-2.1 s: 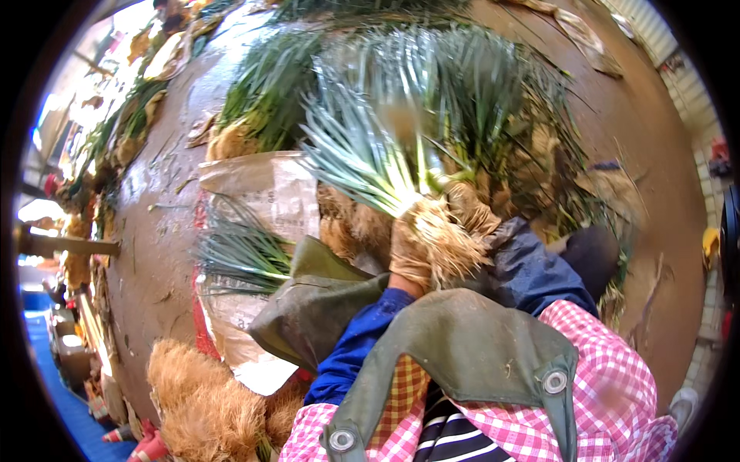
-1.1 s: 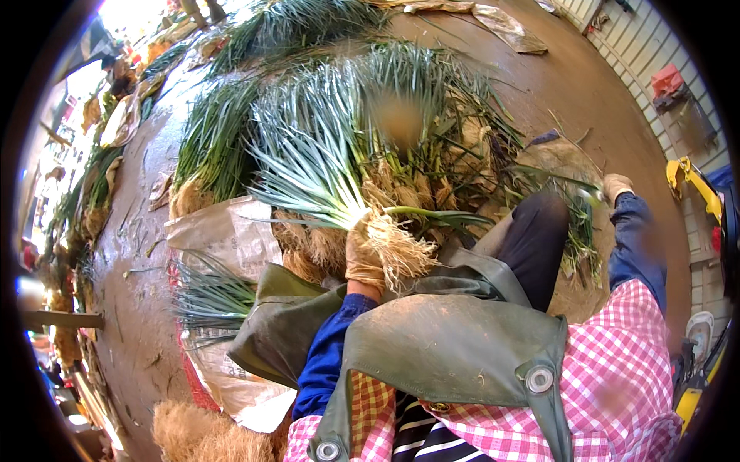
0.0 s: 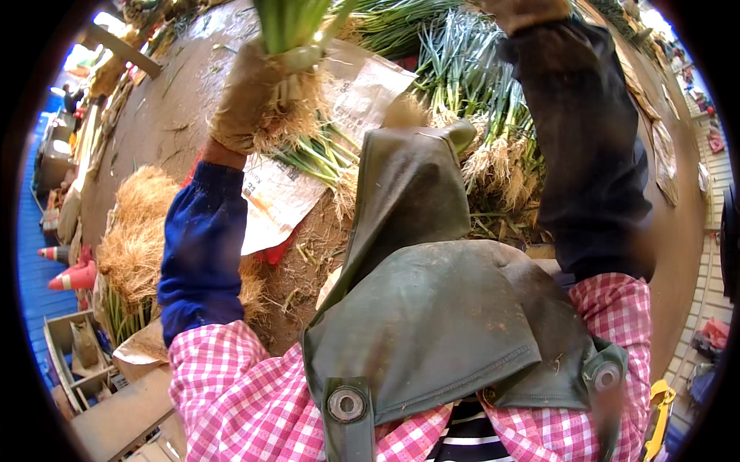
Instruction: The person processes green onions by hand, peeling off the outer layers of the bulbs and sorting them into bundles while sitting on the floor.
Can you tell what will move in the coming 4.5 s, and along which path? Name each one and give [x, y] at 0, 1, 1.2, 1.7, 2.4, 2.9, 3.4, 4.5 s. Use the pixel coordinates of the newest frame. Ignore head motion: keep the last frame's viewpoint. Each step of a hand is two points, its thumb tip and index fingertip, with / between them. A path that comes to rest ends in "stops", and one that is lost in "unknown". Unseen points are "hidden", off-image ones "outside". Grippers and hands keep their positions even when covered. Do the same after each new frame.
large bunch of peeled green onions: [291, 40] [310, 142] [309, 140] [301, 120] stops
small bunch of green onions: hidden hidden hidden hidden hidden hidden [558, 124] [513, 143]
long loose onion leaf: hidden [400, 50] [400, 50] [400, 50] [400, 50] [432, 24] hidden hidden
left hand: [312, 57]/[318, 51] [348, 169]/[348, 167] [337, 179]/[337, 177] [354, 208]/[352, 206] [380, 90]/[377, 88] [423, 48]/[427, 50] [560, 116]/[556, 119] [497, 160]/[503, 173]
right hand: [544, 26]/[505, 18] [518, 141]/[508, 146] [512, 158]/[503, 161] [506, 171]/[500, 176] [497, 177]/[491, 183] [515, 147]/[519, 155] [551, 159]/[544, 152] [550, 168]/[543, 167]

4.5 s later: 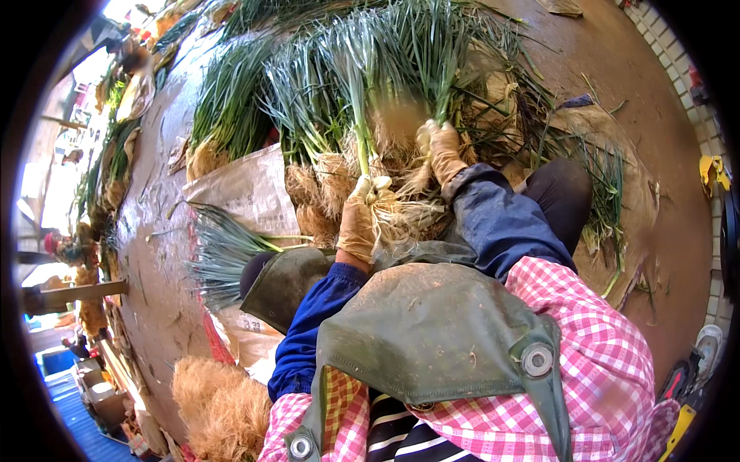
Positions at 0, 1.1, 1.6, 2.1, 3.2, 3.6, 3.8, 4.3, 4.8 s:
small bunch of green onions: [363, 150] [351, 153] [365, 168] [369, 148] [363, 142] [362, 135] [363, 133] [351, 149] [340, 152]
left hand: [365, 178]/[379, 182] [369, 161]/[376, 155] [375, 180]/[384, 183] [374, 194]/[368, 187] [370, 169]/[384, 168] [378, 168]/[390, 171] [381, 166]/[392, 170] [379, 170]/[391, 172] [371, 171]/[383, 171]
right hand: [424, 120]/[419, 125] [365, 171]/[371, 181] [379, 211]/[384, 227] [343, 140]/[345, 135] [375, 191]/[373, 192] [383, 178]/[394, 192] [465, 160]/[461, 171] [490, 110]/[500, 114] [387, 110]/[387, 114]

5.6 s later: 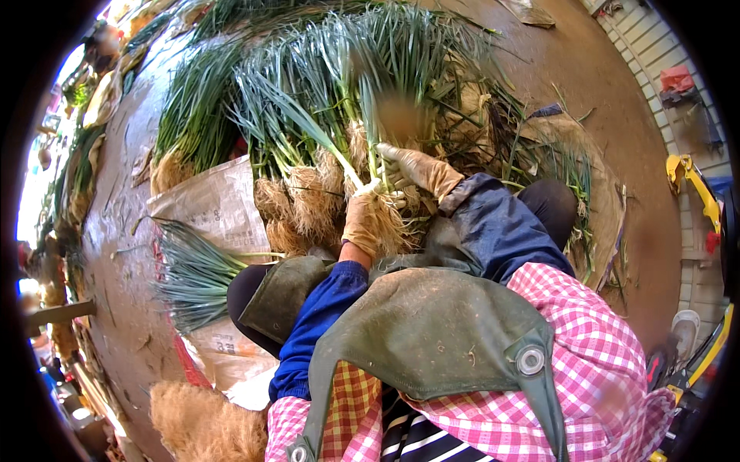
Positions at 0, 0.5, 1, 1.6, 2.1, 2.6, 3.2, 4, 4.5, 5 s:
small bunch of green onions: [353, 167] [344, 167] [349, 174] [345, 166] [359, 155] [352, 161] [349, 172] [331, 179] [359, 174] [346, 177]
left hand: [378, 180]/[386, 180] [376, 179]/[379, 179] [370, 183]/[375, 185] [377, 177]/[382, 173] [399, 162]/[403, 164] [383, 171]/[383, 171] [351, 178]/[368, 183] [366, 186]/[369, 187] [396, 200]/[406, 202] [381, 193]/[398, 193]
right hand: [381, 145]/[378, 163] [413, 126]/[411, 133] [374, 147]/[372, 142] [377, 159]/[366, 163] [380, 144]/[380, 153] [383, 171]/[380, 173] [540, 136]/[534, 141] [414, 132]/[408, 139] [362, 161]/[360, 172] [400, 143]/[404, 145]

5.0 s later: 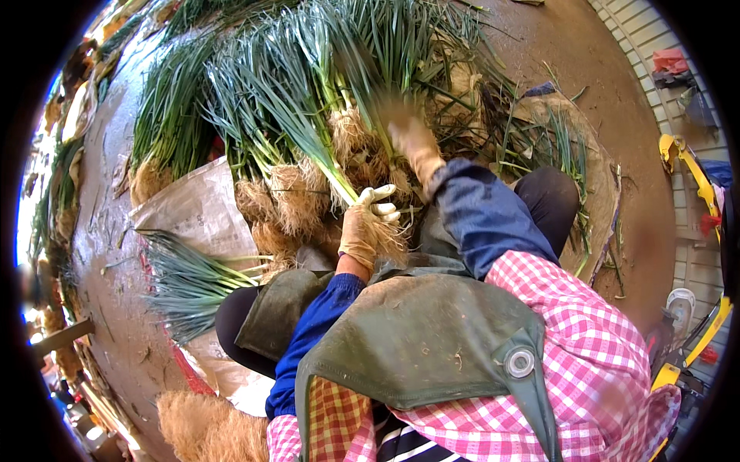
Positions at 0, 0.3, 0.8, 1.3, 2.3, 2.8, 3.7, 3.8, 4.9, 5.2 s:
small bunch of green onions: [333, 173] [326, 162] [324, 167] [336, 159] [339, 160] [340, 155] [343, 161] [345, 160] [302, 168] [303, 171]
left hand: [372, 188]/[390, 187] [367, 179]/[371, 178] [369, 174]/[372, 170] [374, 174]/[377, 170] [375, 176]/[378, 174] [374, 172]/[390, 174] [368, 171]/[377, 167] [372, 173]/[379, 168] [336, 173]/[343, 174] [342, 173]/[348, 167]
right hand: [390, 130]/[394, 132] [388, 172]/[390, 170] [390, 168]/[393, 173] [389, 137]/[385, 151] [367, 165]/[370, 171] [370, 124]/[362, 132] [375, 174]/[375, 180] [375, 176]/[379, 183] [348, 161]/[349, 165] [364, 171]/[364, 174]

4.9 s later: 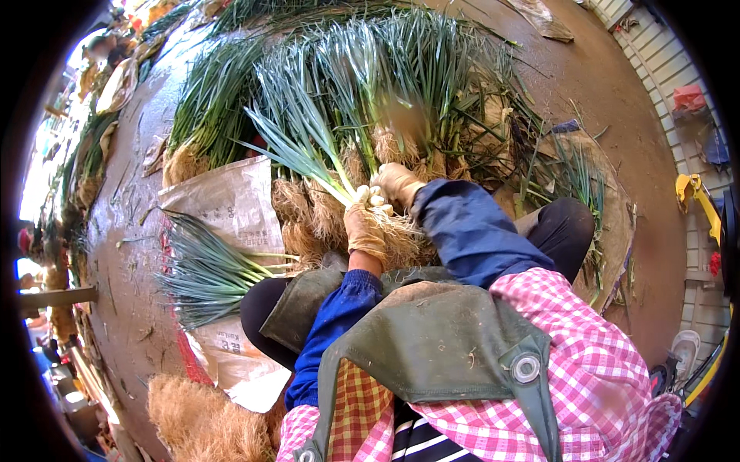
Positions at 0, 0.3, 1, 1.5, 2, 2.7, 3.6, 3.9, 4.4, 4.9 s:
small bunch of green onions: [333, 179] [333, 183] [353, 184] [353, 170] [339, 176] [339, 172] [347, 167] [344, 172] [337, 174] [351, 167]
left hand: [364, 187]/[371, 189] [369, 188]/[374, 184] [388, 194]/[392, 187] [396, 193]/[401, 192] [377, 193]/[385, 186] [394, 187]/[395, 189] [388, 181]/[391, 182] [389, 189]/[387, 191] [371, 189]/[374, 185] [388, 194]/[390, 194]
right hand: [374, 179]/[374, 183] [390, 188]/[390, 191] [391, 162]/[390, 167] [383, 162]/[370, 157] [390, 164]/[389, 178] [451, 141]/[458, 164] [566, 180]/[575, 176] [417, 125]/[423, 129] [387, 168]/[395, 163] [377, 185]/[379, 190]

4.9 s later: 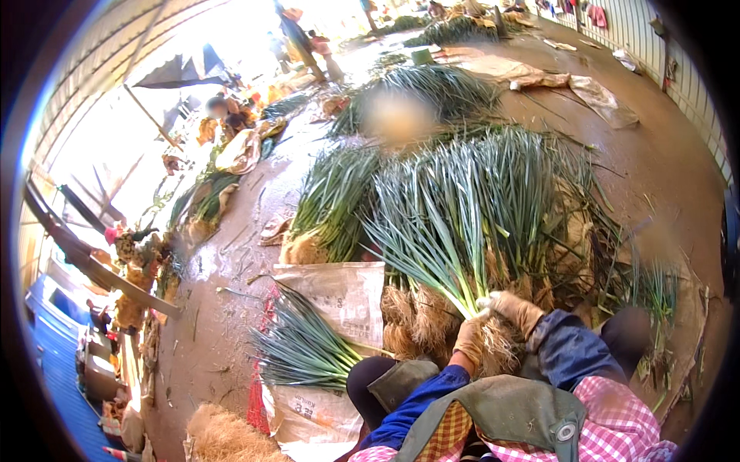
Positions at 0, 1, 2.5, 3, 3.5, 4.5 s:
left hand: [488, 309]/[489, 310] [464, 313]/[472, 312] [479, 308]/[479, 306] [481, 306]/[484, 307] [486, 308]/[492, 304] [486, 307]/[492, 304]
right hand: [479, 301]/[481, 305] [459, 269]/[456, 271] [479, 267]/[472, 273] [525, 280]/[522, 295] [567, 280]/[569, 280] [501, 320]/[500, 311]

